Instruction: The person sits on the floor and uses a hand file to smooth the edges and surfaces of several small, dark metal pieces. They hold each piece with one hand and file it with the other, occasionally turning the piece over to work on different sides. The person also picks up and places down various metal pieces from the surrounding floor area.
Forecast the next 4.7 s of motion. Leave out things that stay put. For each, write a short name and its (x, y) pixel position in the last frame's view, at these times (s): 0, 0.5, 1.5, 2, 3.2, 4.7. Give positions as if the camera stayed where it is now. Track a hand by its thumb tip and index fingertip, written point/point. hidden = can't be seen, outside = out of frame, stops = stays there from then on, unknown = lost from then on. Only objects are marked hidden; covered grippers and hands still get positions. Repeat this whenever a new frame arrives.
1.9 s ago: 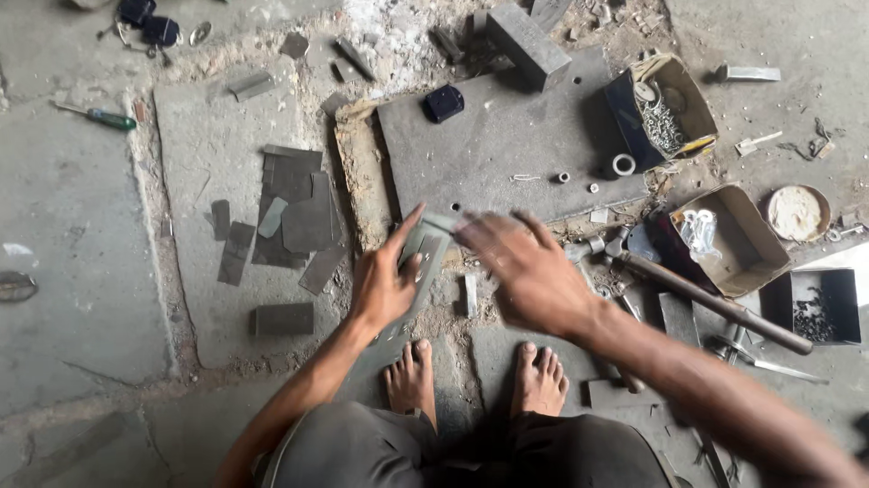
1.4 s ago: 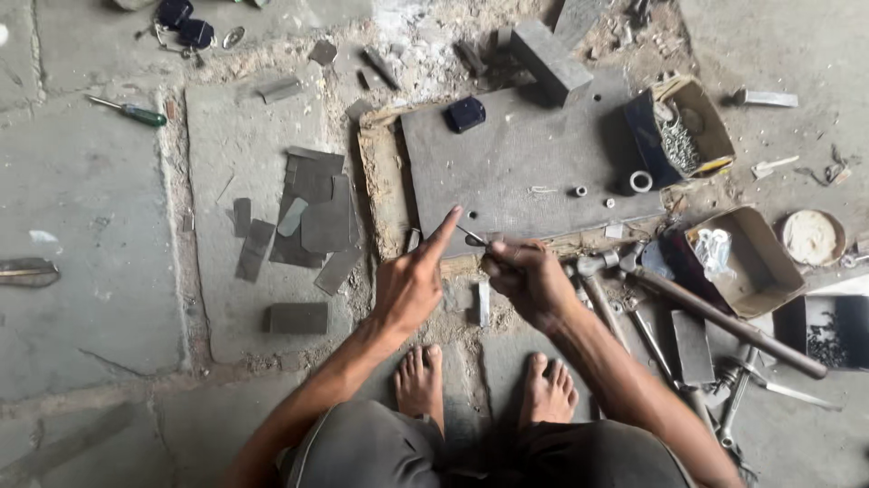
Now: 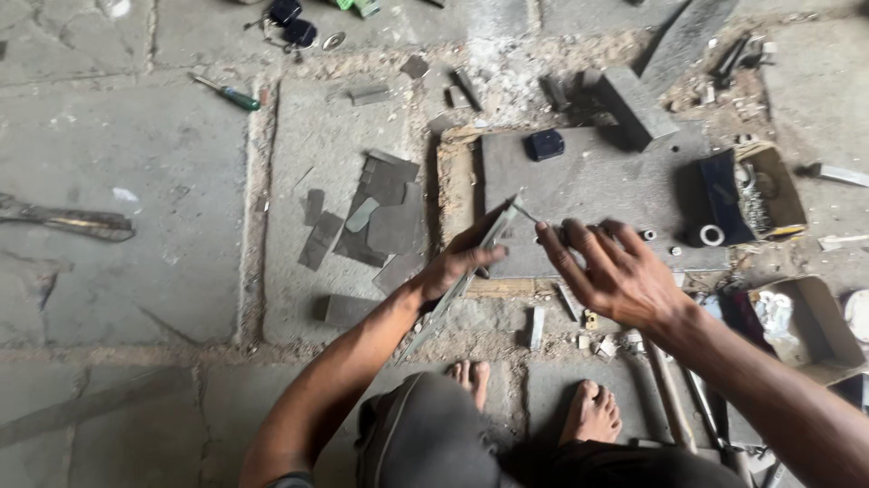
rectangular steel plate with holes: (459, 279) (474, 259) (474, 279) (471, 286) (533, 176) (524, 201)
T-handle tap wrench: (565, 237) (567, 230) (559, 239) (553, 251) (644, 156) (627, 178)
left hand: (496, 258)/(506, 204) (507, 267)/(503, 199) (501, 282)/(502, 226) (493, 287)/(493, 221) (563, 206)/(548, 99) (545, 216)/(549, 135)
right hand: (557, 274)/(553, 234) (600, 232)/(598, 188) (560, 266)/(570, 225) (564, 270)/(567, 240) (681, 140)/(659, 131) (669, 167)/(666, 157)

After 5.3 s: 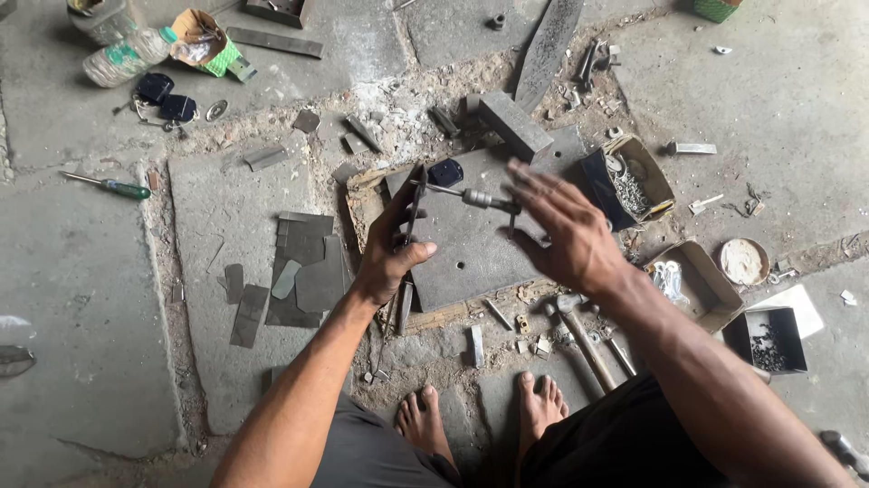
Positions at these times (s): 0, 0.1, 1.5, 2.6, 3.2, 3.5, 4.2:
rectangular steel plate with holes: (409, 237) (413, 237) (411, 235) (405, 244) (405, 226) (415, 220) (407, 224)
T-handle tap wrench: (481, 199) (486, 203) (490, 194) (494, 189) (497, 169) (498, 181) (495, 179)
left hand: (429, 249)/(416, 174) (431, 253)/(418, 175) (437, 245)/(425, 171) (438, 248)/(422, 159) (441, 234)/(421, 151) stops
right hand: (508, 232)/(519, 192) (521, 192)/(507, 222) (531, 168)/(515, 207) (534, 179)/(523, 197) (528, 178)/(499, 182) (550, 185)/(551, 134) (560, 171)/(558, 134)

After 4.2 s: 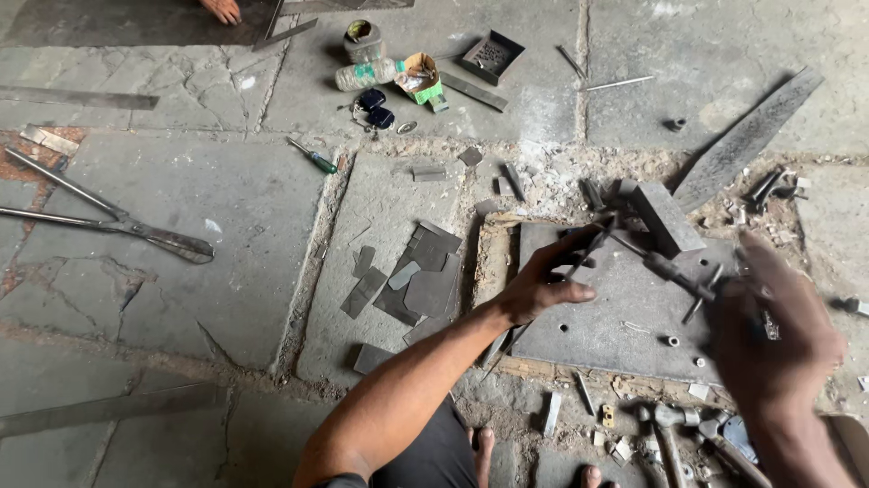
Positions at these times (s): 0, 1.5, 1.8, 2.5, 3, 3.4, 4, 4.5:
rectangular steel plate with holes: (559, 279) (560, 279) (565, 277) (598, 268) (610, 281) stops
T-handle tap wrench: (664, 268) (662, 266) (664, 266) (679, 286) (680, 322) stops
left hand: (592, 298)/(597, 226) (582, 293)/(595, 222) (586, 294)/(595, 223) (602, 317)/(610, 231) (607, 335)/(633, 248) (600, 333)/(626, 247) (597, 335)/(627, 251) (592, 335)/(626, 249)
right hand: (740, 283)/(748, 248) (700, 300)/(677, 318) (713, 287)/(716, 256) (658, 303)/(659, 263) (659, 333)/(683, 317) (654, 332)/(669, 312) (648, 331)/(670, 314) (651, 332)/(656, 324)

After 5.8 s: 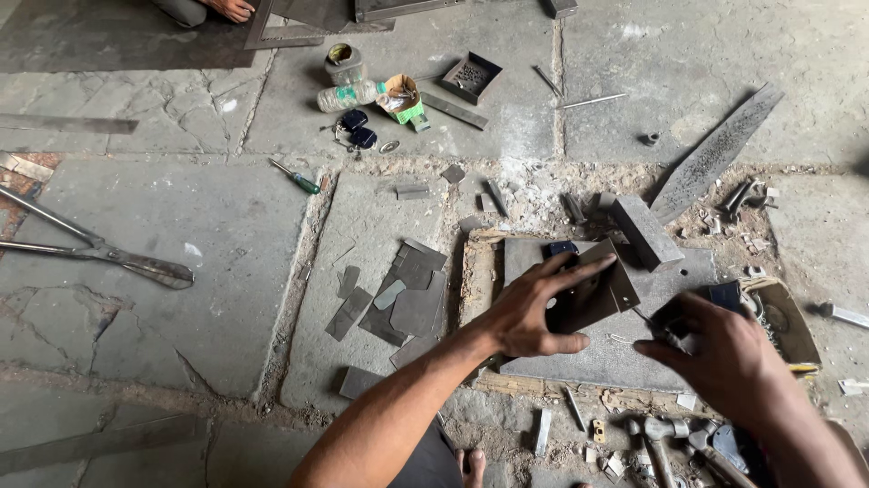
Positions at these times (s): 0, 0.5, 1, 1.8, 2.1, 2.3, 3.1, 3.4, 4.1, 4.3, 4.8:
rectangular steel plate with holes: (592, 291) (586, 287) (581, 286) (540, 284) (556, 283) (517, 257) (551, 283) (548, 276) stops
T-handle tap wrench: (661, 332) (650, 333) (664, 327) (585, 336) (636, 303) (689, 275) (600, 297) (595, 307) (597, 299) (589, 309) (588, 311)
left hand: (585, 345)/(603, 263) (579, 345)/(598, 262) (575, 342)/(593, 259) (566, 251)/(491, 201) (542, 248)/(533, 260) (515, 231)/(511, 239) (558, 275)/(546, 284) (549, 271)/(537, 276) (545, 270)/(540, 268) (543, 275)/(535, 290) (547, 282)/(529, 277)
right hand: (647, 345)/(680, 334) (645, 339)/(635, 333) (656, 346)/(690, 330) (564, 337)/(565, 315) (624, 310)/(622, 288) (674, 287)/(689, 251) (603, 311)/(589, 274) (599, 315)/(603, 282) (595, 302)/(600, 268) (587, 307)/(585, 280) (597, 310)/(602, 284)

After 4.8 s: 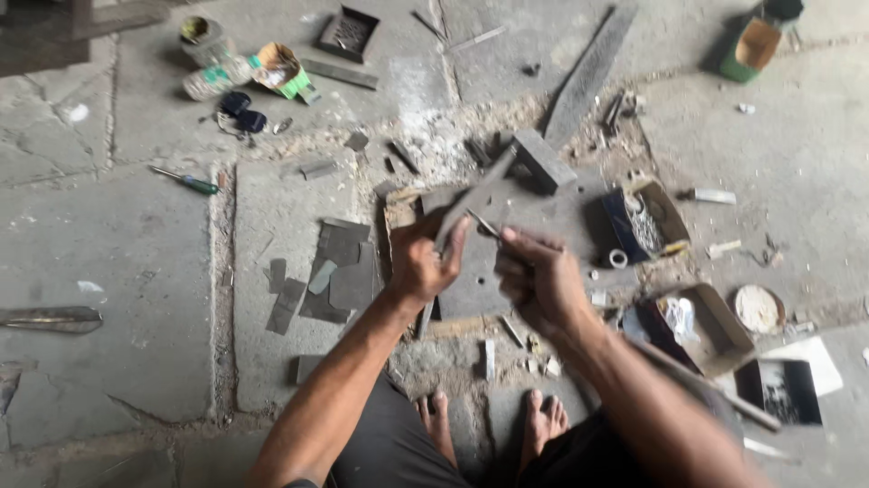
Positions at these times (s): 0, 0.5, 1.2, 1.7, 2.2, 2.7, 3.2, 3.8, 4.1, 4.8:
rectangular steel plate with holes: (459, 224) (466, 218) (518, 231) (480, 227) (558, 253) (501, 273) (471, 295) (496, 306) (533, 271) (479, 258)
T-handle tap wrench: (505, 244) (504, 240) (573, 253) (535, 212) (601, 276) (556, 285) (519, 256) (544, 262) (573, 273) (534, 260)
left hand: (463, 226)/(445, 226) (460, 219)/(459, 231) (520, 288)/(526, 204) (498, 224)/(500, 161) (569, 294)/(567, 225) (530, 315)/(518, 236) (464, 265)/(467, 258) (516, 280)/(503, 227) (547, 329)/(531, 244) (501, 287)/(492, 226)
right hand: (512, 241)/(511, 216) (503, 262)/(492, 240) (571, 240)/(554, 230) (549, 231)/(531, 194) (585, 260)/(581, 238) (553, 281)/(543, 264) (547, 268)/(535, 245) (575, 289)/(560, 256) (579, 238)/(563, 243) (555, 261)/(541, 236)

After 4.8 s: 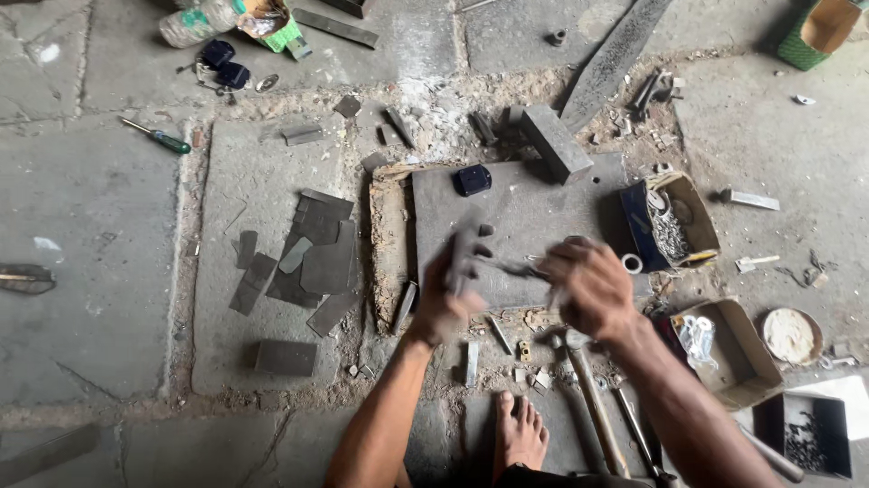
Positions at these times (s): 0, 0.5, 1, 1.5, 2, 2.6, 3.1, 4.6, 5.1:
rectangular steel plate with holes: (462, 264) (488, 268) (489, 260) (493, 256) (463, 253) (488, 258) (464, 258) (482, 268) (468, 300)
T-handle tap wrench: (527, 270) (531, 273) (533, 258) (541, 258) (521, 259) (537, 268) (523, 264) (522, 274) (522, 302)
left hand: (481, 302)/(482, 227) (506, 326)/(478, 230) (498, 326)/(471, 227) (513, 310)/(480, 220) (494, 294)/(474, 207) (504, 313)/(481, 220) (486, 299)/(472, 213) (499, 316)/(471, 230) (480, 353)/(465, 272)
right hand: (549, 276)/(538, 243) (557, 246)/(529, 256) (560, 226)/(545, 253) (570, 223)/(544, 236) (558, 281)/(566, 230) (569, 237)/(557, 264) (574, 242)/(562, 221) (552, 239)/(540, 268) (548, 264)/(528, 282)

